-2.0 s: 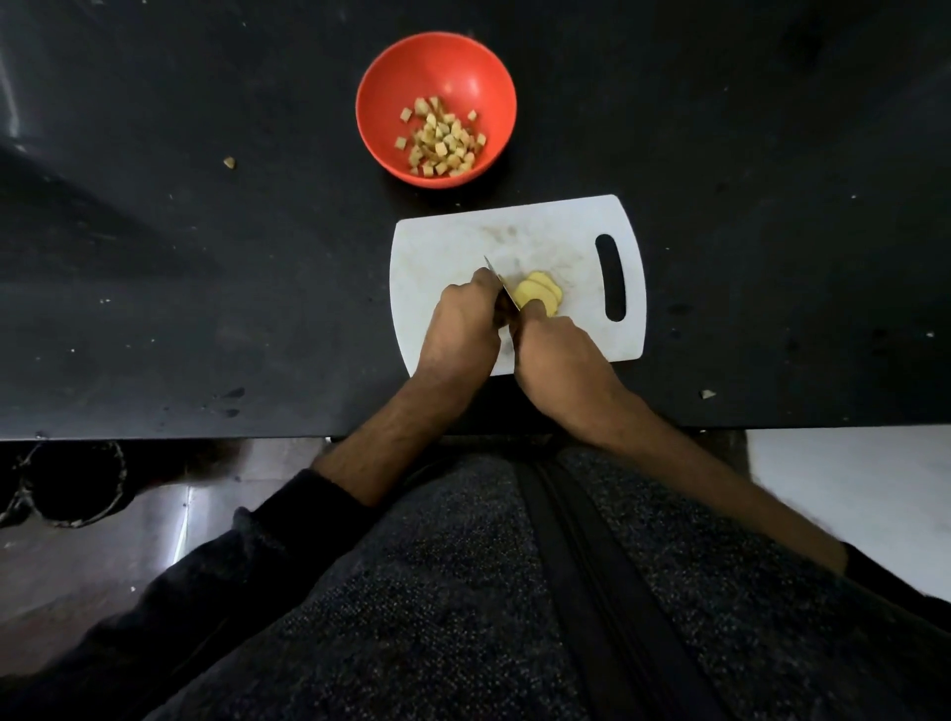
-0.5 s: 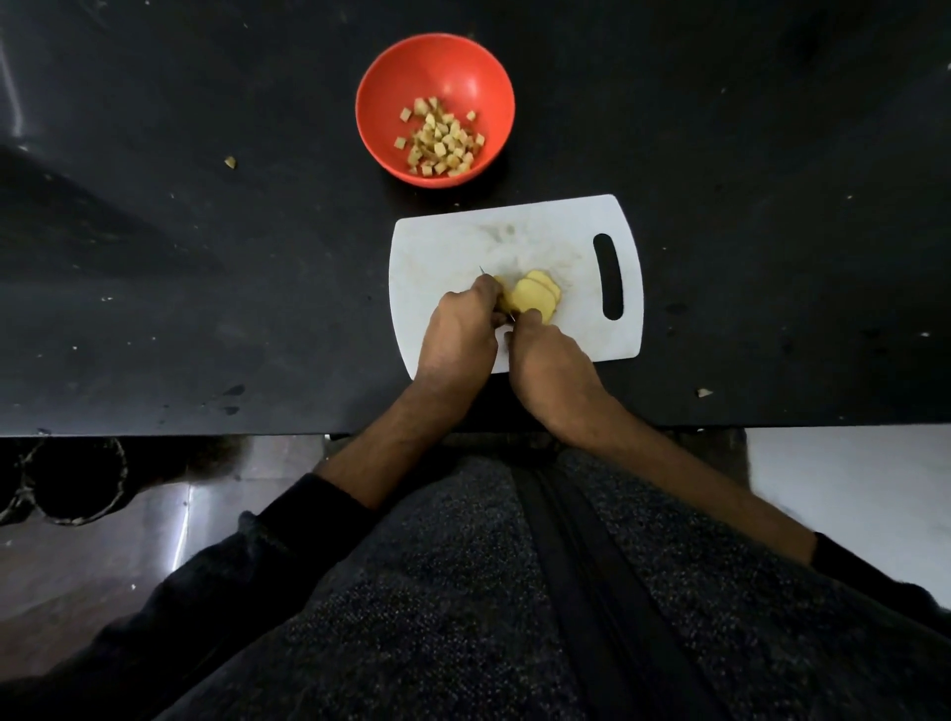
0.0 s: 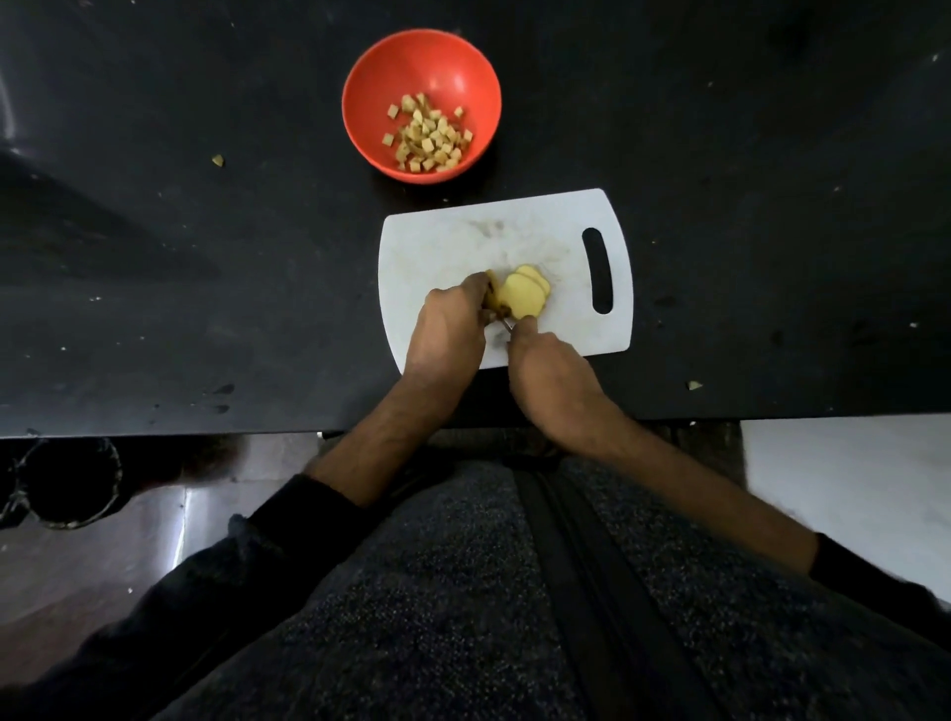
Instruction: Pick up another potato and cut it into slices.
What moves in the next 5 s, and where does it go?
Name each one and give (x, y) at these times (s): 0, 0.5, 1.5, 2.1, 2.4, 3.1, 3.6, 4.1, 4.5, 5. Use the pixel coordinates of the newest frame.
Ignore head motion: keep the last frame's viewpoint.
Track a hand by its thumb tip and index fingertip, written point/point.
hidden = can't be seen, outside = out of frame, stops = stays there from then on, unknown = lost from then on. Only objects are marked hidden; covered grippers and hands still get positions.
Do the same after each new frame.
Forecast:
small kitchen knife: (502, 320) (535, 345) (445, 239) (478, 266) (479, 244) (459, 276) (441, 268) (447, 281) stops
potato chunk with a dark spot: (489, 299) (486, 293) (438, 293) (440, 284) (443, 279) (430, 272) (435, 277) stops
oval potato slice: hidden (500, 294) (467, 274) (471, 275) (478, 263) (485, 255) stops
left hand: (476, 306)/(485, 299) (496, 318)/(482, 283) (451, 312)/(435, 280) (434, 300)/(424, 264) (428, 294)/(430, 262) (432, 285)/(413, 252) (444, 298)/(425, 265) stops
right hand: (521, 344)/(522, 338) (553, 378)/(577, 389) (485, 276)/(483, 260) (473, 293)/(479, 263) (489, 267)/(485, 240) (473, 305)/(483, 308) (458, 304)/(458, 287) (462, 303)/(474, 306) (473, 307)/(478, 303) (475, 311)/(475, 309)

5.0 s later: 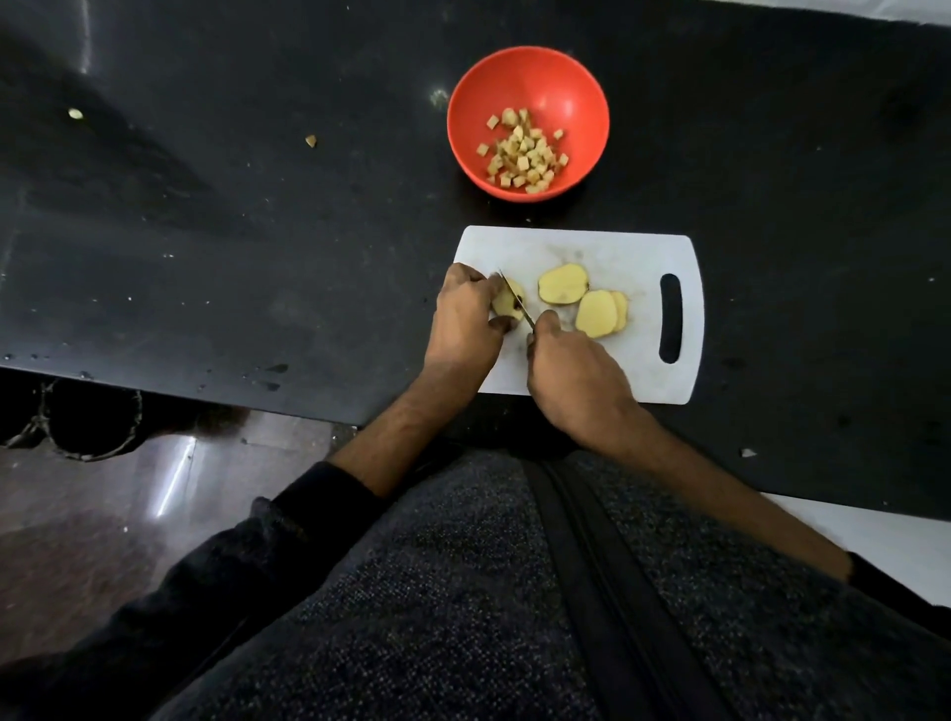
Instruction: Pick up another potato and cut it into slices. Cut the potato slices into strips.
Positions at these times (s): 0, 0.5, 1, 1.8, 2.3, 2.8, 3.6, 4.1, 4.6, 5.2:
small kitchen knife: (522, 308) (534, 337) (523, 312) (512, 313) (511, 312) (525, 337) (588, 298) (591, 271) (627, 259) (600, 319)
oval potato slice: (563, 284) (563, 284) (563, 284) (563, 284) (563, 284) (563, 284) (563, 284) (573, 287) (572, 297) (576, 307)
stack of round potato slices: (600, 312) (600, 312) (600, 312) (600, 312) (600, 312) (600, 312) (600, 312) (596, 314) (628, 304) (632, 304)
left hand: (504, 319)/(493, 279) (509, 323)/(491, 279) (517, 329)/(495, 285) (501, 318)/(496, 301) (490, 302)/(485, 307) (480, 308)/(489, 308) (544, 300)/(528, 256) (562, 303)/(575, 270) (602, 318)/(557, 268) (580, 328)/(577, 279)
right hand: (544, 340)/(544, 337) (552, 379)/(559, 378) (535, 341)/(546, 347) (531, 350)/(530, 339) (531, 350)/(531, 333) (556, 389)/(554, 370) (592, 332)/(604, 338) (581, 327)/(614, 298) (601, 321)/(646, 287) (596, 357)/(600, 364)

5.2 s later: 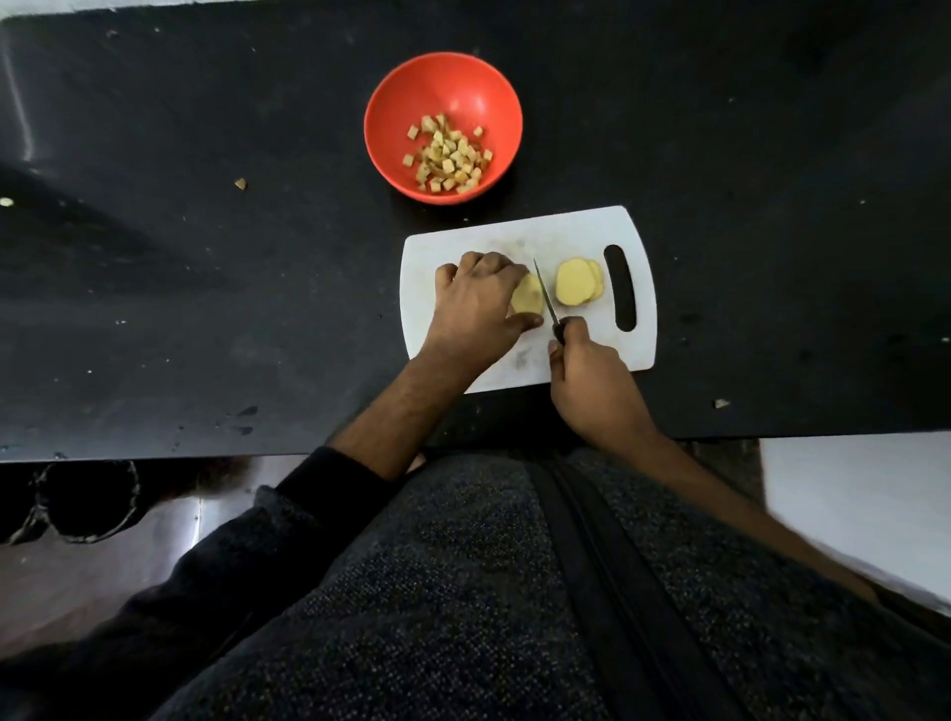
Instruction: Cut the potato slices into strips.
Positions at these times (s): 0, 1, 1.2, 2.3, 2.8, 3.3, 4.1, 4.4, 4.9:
small kitchen knife: (548, 302) (543, 303) (545, 303) (557, 343) (536, 301) (532, 307) (548, 344) (541, 309) (537, 315)
left hand: (534, 314)/(521, 267) (525, 307)/(514, 280) (524, 308)/(514, 281) (527, 314)/(512, 282) (523, 316)/(509, 279) stops
right hand: (552, 339)/(559, 345) (562, 342)/(563, 325) (566, 344)/(565, 326) (570, 387)/(580, 389) (544, 329)/(555, 334) (542, 349)/(547, 337) (558, 387)/(571, 385) (549, 341)/(562, 349) (545, 344)/(559, 354)

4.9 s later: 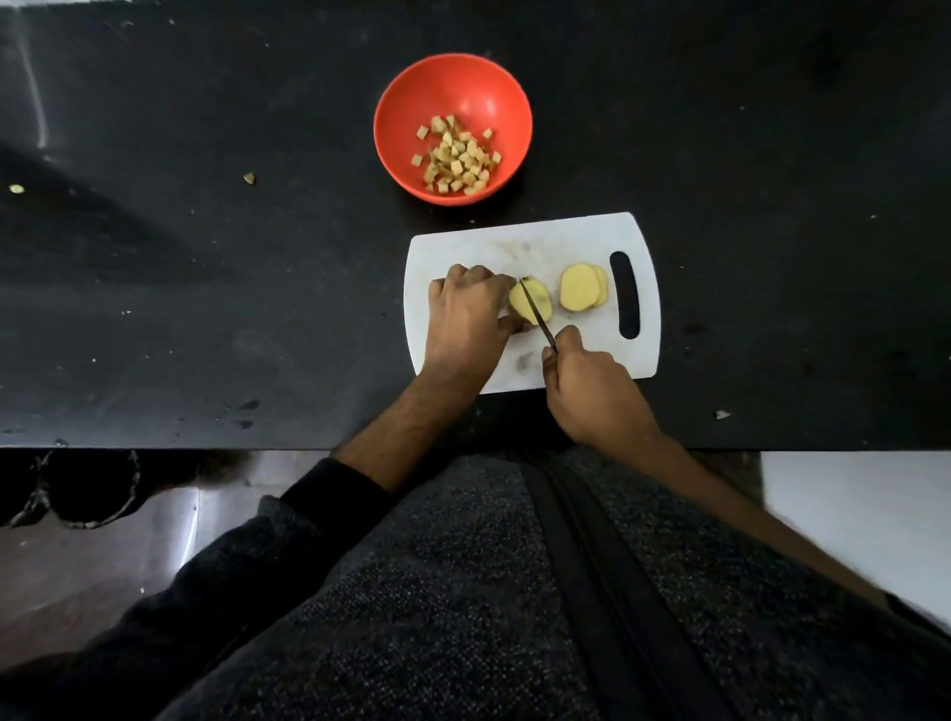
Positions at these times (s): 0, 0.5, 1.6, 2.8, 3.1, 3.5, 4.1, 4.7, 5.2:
small kitchen knife: (541, 320) (528, 314) (569, 324) (569, 319) (558, 319) (539, 308) (533, 302) (551, 325) (525, 303)
left hand: (521, 317)/(509, 285) (506, 308)/(508, 308) (517, 306)/(510, 289) (542, 314)/(517, 292) (514, 319)/(508, 270) (520, 312)/(507, 283) (504, 320)/(505, 297) (527, 315)/(504, 268) (500, 315)/(501, 298)
right hand: (547, 349)/(561, 359) (536, 353)/(543, 353) (574, 357)/(588, 368) (578, 349)/(591, 362) (564, 351)/(578, 363) (546, 337)/(558, 343) (539, 336)/(545, 333) (558, 360)/(574, 369) (535, 339)/(541, 338)

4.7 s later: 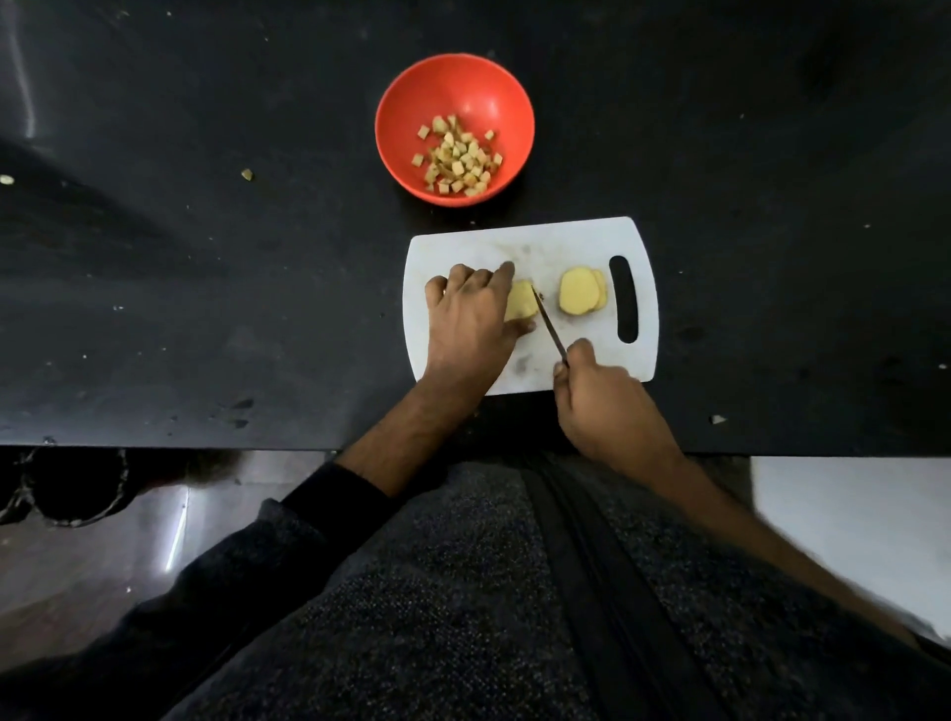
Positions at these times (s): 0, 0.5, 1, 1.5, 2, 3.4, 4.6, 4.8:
small kitchen knife: (551, 329) (526, 306) (537, 343) (524, 308) (516, 308) (507, 316) (494, 315) (497, 323)
left hand: (527, 318)/(504, 270) (499, 317)/(500, 301) (506, 317)/(499, 293) (508, 320)/(497, 287) (490, 314)/(496, 307) (480, 311)/(490, 311) (452, 335)/(468, 273) (454, 327)/(479, 276)
right hand: (558, 364)/(573, 373) (534, 342)/(541, 341) (550, 387)/(557, 386) (529, 339)/(542, 344) (520, 340)/(529, 341) (516, 357)/(524, 350) (502, 343)/(516, 344) (505, 348)/(521, 352)

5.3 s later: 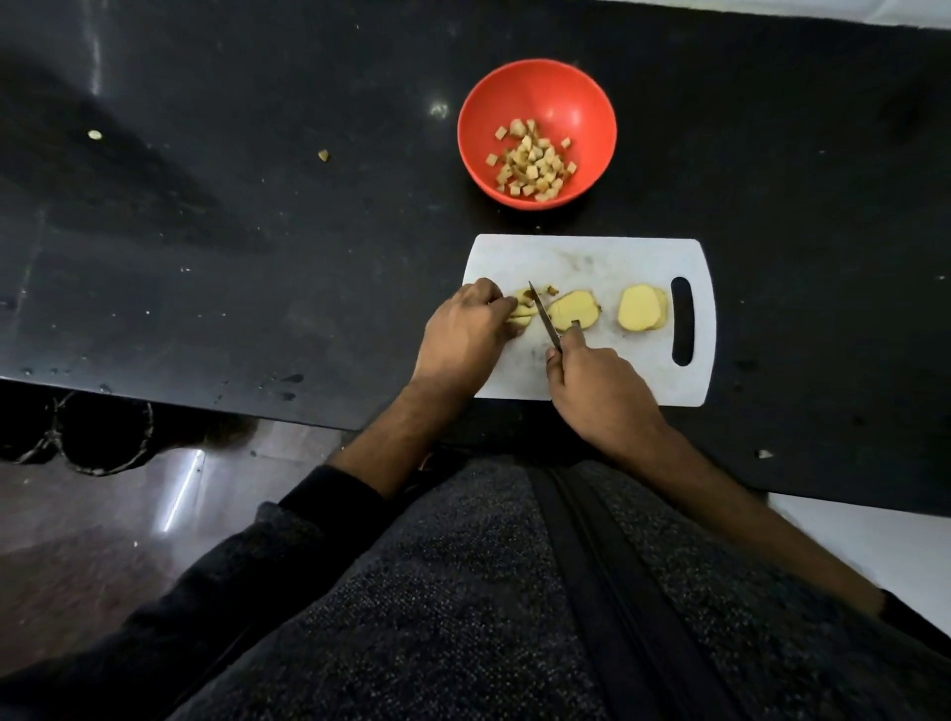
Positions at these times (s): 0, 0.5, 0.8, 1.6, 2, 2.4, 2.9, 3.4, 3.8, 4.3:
small kitchen knife: (547, 320) (549, 310) (550, 313) (538, 315) (537, 314) (537, 315) (544, 338) (544, 317) (534, 304) (542, 326)
left hand: (510, 328)/(504, 307) (521, 333)/(507, 306) (527, 320)/(521, 286) (514, 311)/(520, 307) (510, 316)/(519, 318) (508, 319)/(521, 321) (501, 315)/(519, 316) (512, 305)/(516, 301) (508, 309)/(516, 305) (512, 298)/(517, 298)
right hand: (551, 346)/(564, 337) (557, 335)/(572, 338) (557, 335)/(573, 337) (544, 342)/(555, 342) (546, 343)/(554, 343) (556, 354)/(557, 339) (558, 387)/(562, 376) (553, 344)/(564, 347) (546, 331)/(552, 323) (554, 359)/(559, 344)

